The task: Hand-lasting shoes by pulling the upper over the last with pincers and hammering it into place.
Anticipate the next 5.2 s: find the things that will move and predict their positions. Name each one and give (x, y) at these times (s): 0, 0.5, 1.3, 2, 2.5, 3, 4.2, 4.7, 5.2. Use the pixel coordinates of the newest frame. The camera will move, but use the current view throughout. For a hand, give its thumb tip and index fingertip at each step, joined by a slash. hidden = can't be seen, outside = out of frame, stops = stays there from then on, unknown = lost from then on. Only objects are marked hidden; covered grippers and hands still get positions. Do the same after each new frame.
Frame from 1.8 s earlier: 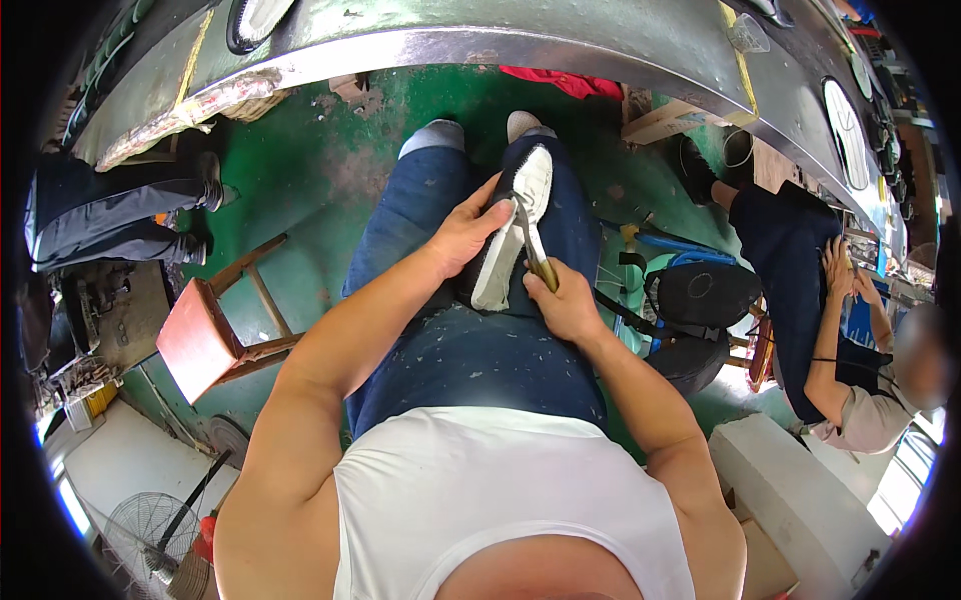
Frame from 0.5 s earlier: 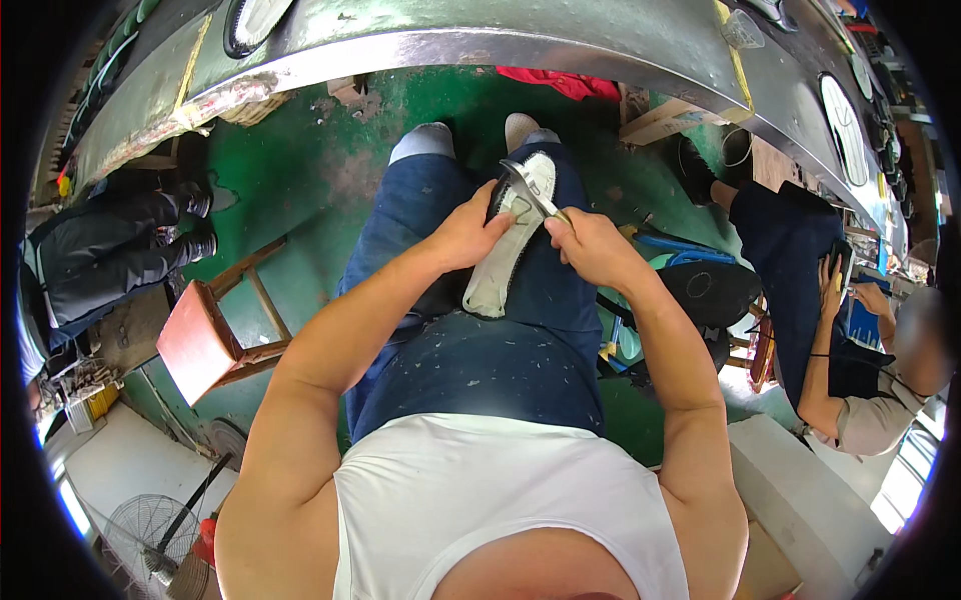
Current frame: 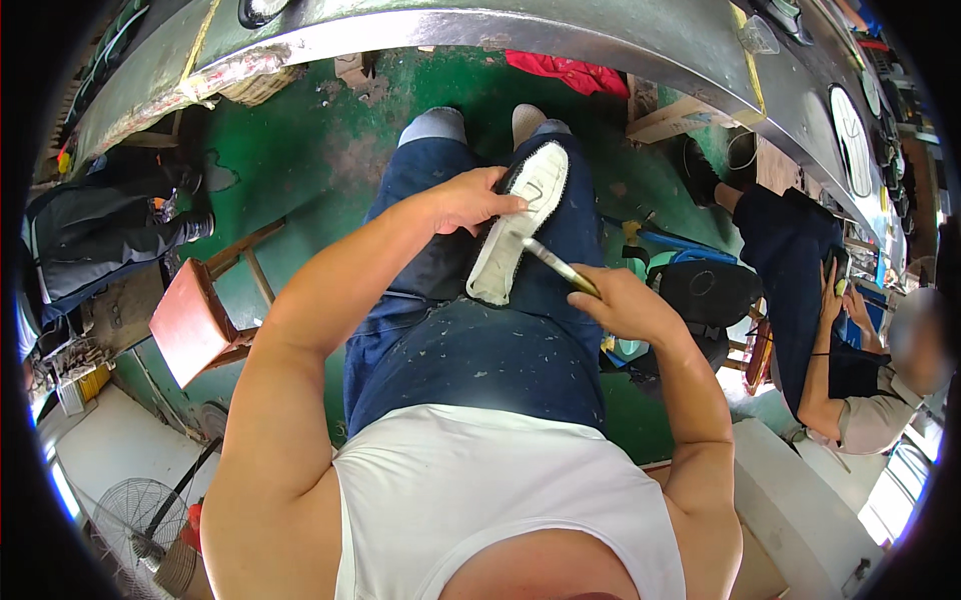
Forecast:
lasting pincers with yellow handles: (559, 265) (535, 253) (551, 274) (573, 283) (578, 266) (577, 252) (567, 248) (532, 240) (633, 186)
black shoe on last, white insole: (518, 222) (519, 222) (527, 224) (524, 224) (507, 217) outside hidden hidden hidden
black shoe on green last, white insole: (263, 9) (263, 9) (263, 9) (263, 9) (263, 9) (263, 9) (469, 218) (475, 236) (489, 232)
left hand: (526, 206)/(528, 193) (526, 206)/(527, 197) (528, 231)/(523, 184) (510, 268)/(489, 199) (520, 191)/(503, 177) outside (475, 182)/(463, 119) (467, 169)/(476, 128) (493, 161)/(506, 129)
right hand: (574, 292)/(581, 284) (552, 280)/(567, 263) (564, 308)/(573, 302) (581, 316)/(582, 320) (583, 282)/(565, 292) (589, 262)/(564, 278) (565, 286)/(562, 280) (528, 284)/(518, 267) (618, 234)/(595, 216)

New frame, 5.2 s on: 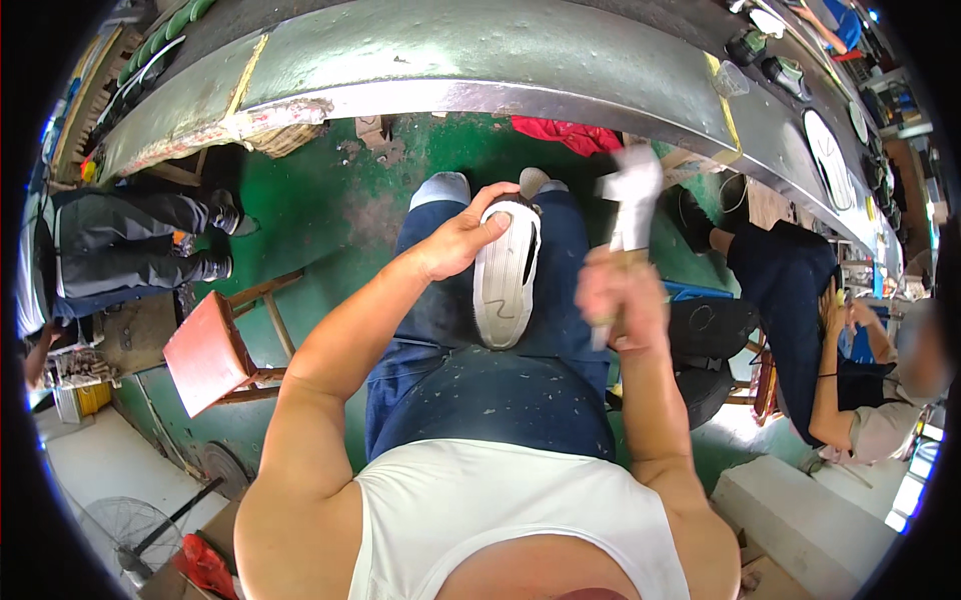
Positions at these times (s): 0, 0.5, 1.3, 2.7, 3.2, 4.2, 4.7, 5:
lasting pincers with yellow handles: (628, 225) (556, 263) (555, 250) (579, 219) (572, 230) (675, 66) (655, 81) (655, 81)
black shoe on green last, white insole: (506, 273) (516, 269) (513, 264) (515, 262) (513, 269) (535, 209) (537, 278) (531, 287)
left hand: (509, 211)/(519, 184) (519, 201)/(524, 181) (516, 196)/(525, 180) (540, 220)/(543, 206) (547, 208)/(549, 213) (536, 230)/(500, 143) (537, 307)/(536, 228) (510, 240)/(542, 245)
right hand: (617, 266)/(597, 254) (550, 301)/(540, 291) (565, 270)/(541, 267) (560, 235)/(557, 228) (554, 252)/(543, 254) (676, 101)/(691, 108) (549, 259)/(520, 264) (542, 268)/(518, 275)

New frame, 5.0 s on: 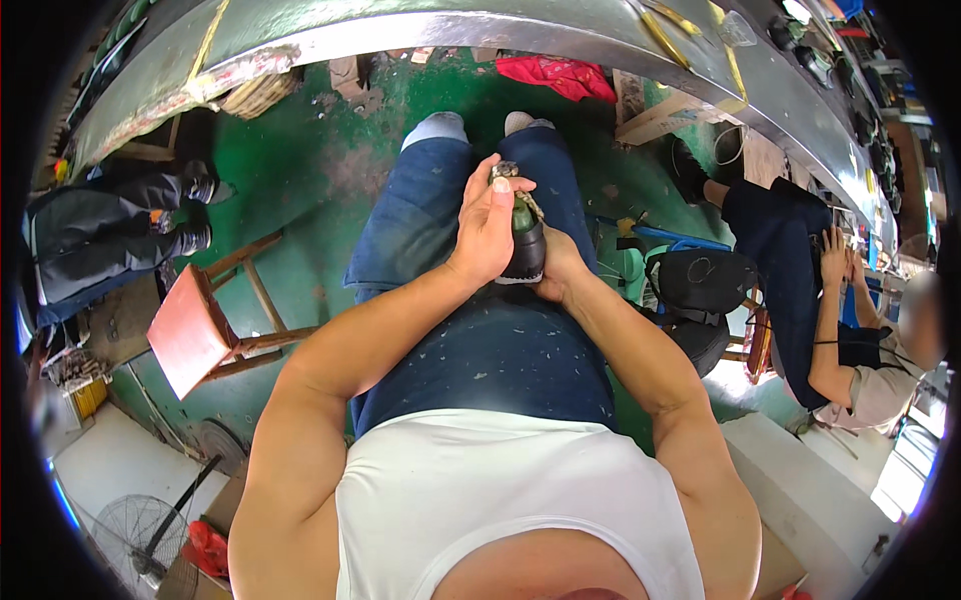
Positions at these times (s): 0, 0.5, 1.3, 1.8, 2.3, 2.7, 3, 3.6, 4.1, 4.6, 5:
lasting pincers with yellow handles: (655, 22) (655, 22) (655, 22) (655, 22) (655, 22) (655, 22) (655, 22) (644, 21) (564, 243) (534, 244) (547, 227)
black shoe on green last, white insole: (520, 232) (533, 211) (530, 145) (520, 163) (518, 169) (519, 171) (529, 152) (503, 214) (513, 211) (515, 217) (513, 209)
left hand: (497, 181)/(531, 188) (512, 139)/(540, 157) (533, 175)/(523, 97) (530, 208)/(524, 150) (528, 224)/(530, 177) (519, 238)/(532, 198) (535, 199)/(532, 140) (528, 162)/(512, 153) (487, 226)/(513, 184) (483, 192)/(504, 192) (481, 189)/(487, 178)
right hand: (531, 212)/(505, 221) (552, 202)/(530, 211) (556, 156)/(549, 184) (538, 169)/(544, 137) (532, 195)/(554, 164) (535, 206)/(566, 187) (547, 162)/(575, 148) (645, 42)/(667, 48) (580, 275)/(576, 250) (566, 273)/(571, 255) (560, 260)/(566, 232)

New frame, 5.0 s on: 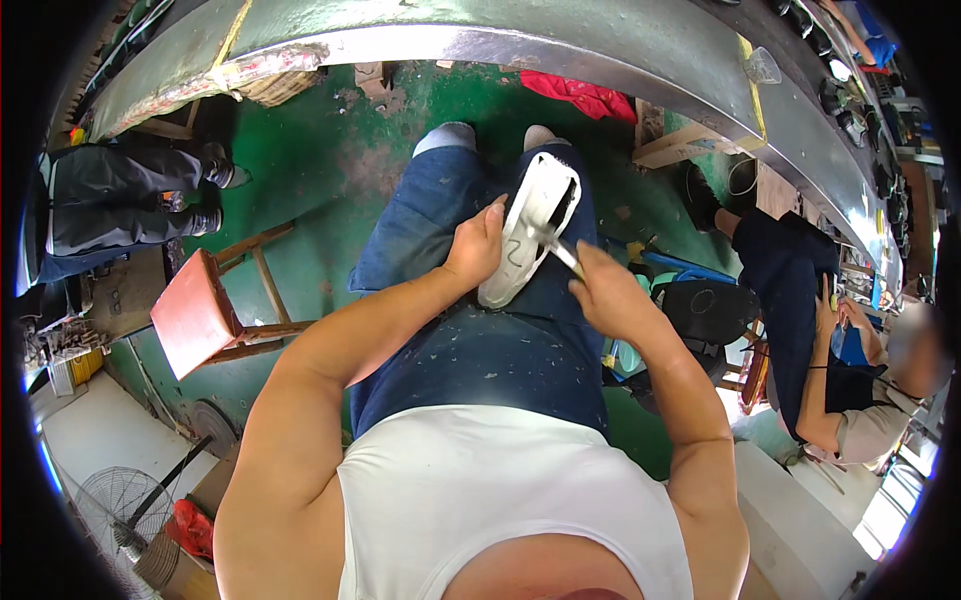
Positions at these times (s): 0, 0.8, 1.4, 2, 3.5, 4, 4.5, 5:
lasting pincers with yellow handles: (560, 250) (562, 207) (597, 254) (601, 259) (592, 254) (595, 235) (556, 269) (545, 255)
black shoe on green last, white insole: (529, 228) (534, 237) (542, 212) (530, 234) stops
left hand: (500, 206)/(505, 194) (530, 246)/(537, 200) (492, 259)/(502, 188) (520, 234)/(530, 184) (559, 205)/(548, 192) (555, 216)/(540, 196) stops
right hand: (570, 284)/(578, 257) (570, 231)/(582, 234) (580, 283)/(578, 277) (593, 284)/(590, 280) (602, 277)/(582, 279) (604, 255)/(608, 277) (567, 290)/(582, 283) (566, 280)/(591, 283)

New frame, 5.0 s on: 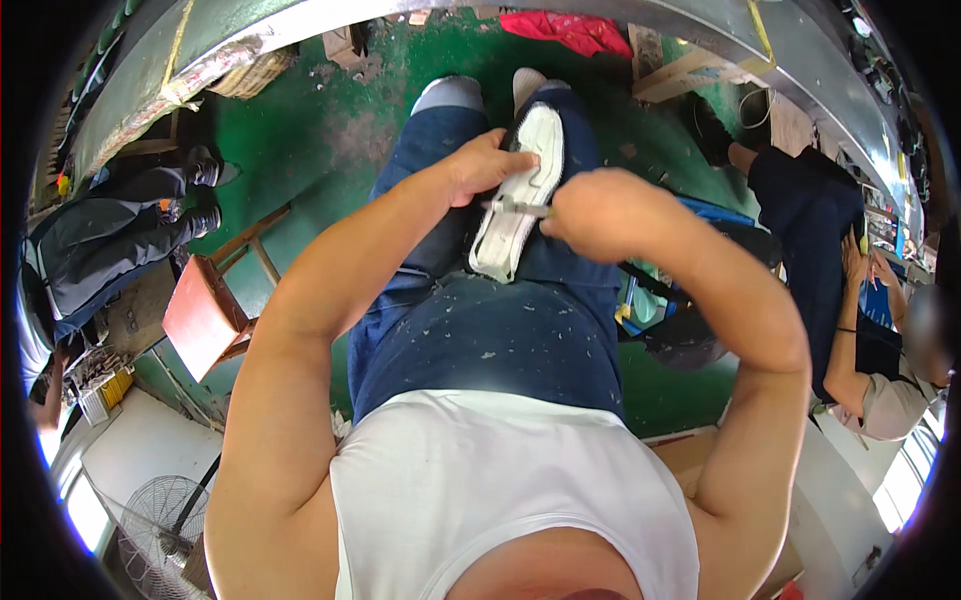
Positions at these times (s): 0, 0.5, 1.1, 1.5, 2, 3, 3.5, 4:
lasting pincers with yellow handles: (529, 210) (540, 231) (548, 270) (565, 266) (558, 154) outside stops
black shoe on green last, white insole: (515, 192) (512, 189) (522, 189) (523, 193) (521, 192) (437, 25) (425, 29) (424, 28)
left hand: (540, 159)/(530, 148) (526, 155)/(515, 143) (528, 194)/(501, 141) (514, 230)/(483, 165) (514, 245)/(481, 159) (358, 5)/outside (351, 9)/outside (345, 11)/outside
right hand: (553, 237)/(584, 237) (551, 255)/(563, 234) (564, 294)/(583, 286) (582, 288)/(592, 303) (563, 188)/(576, 194) unknown

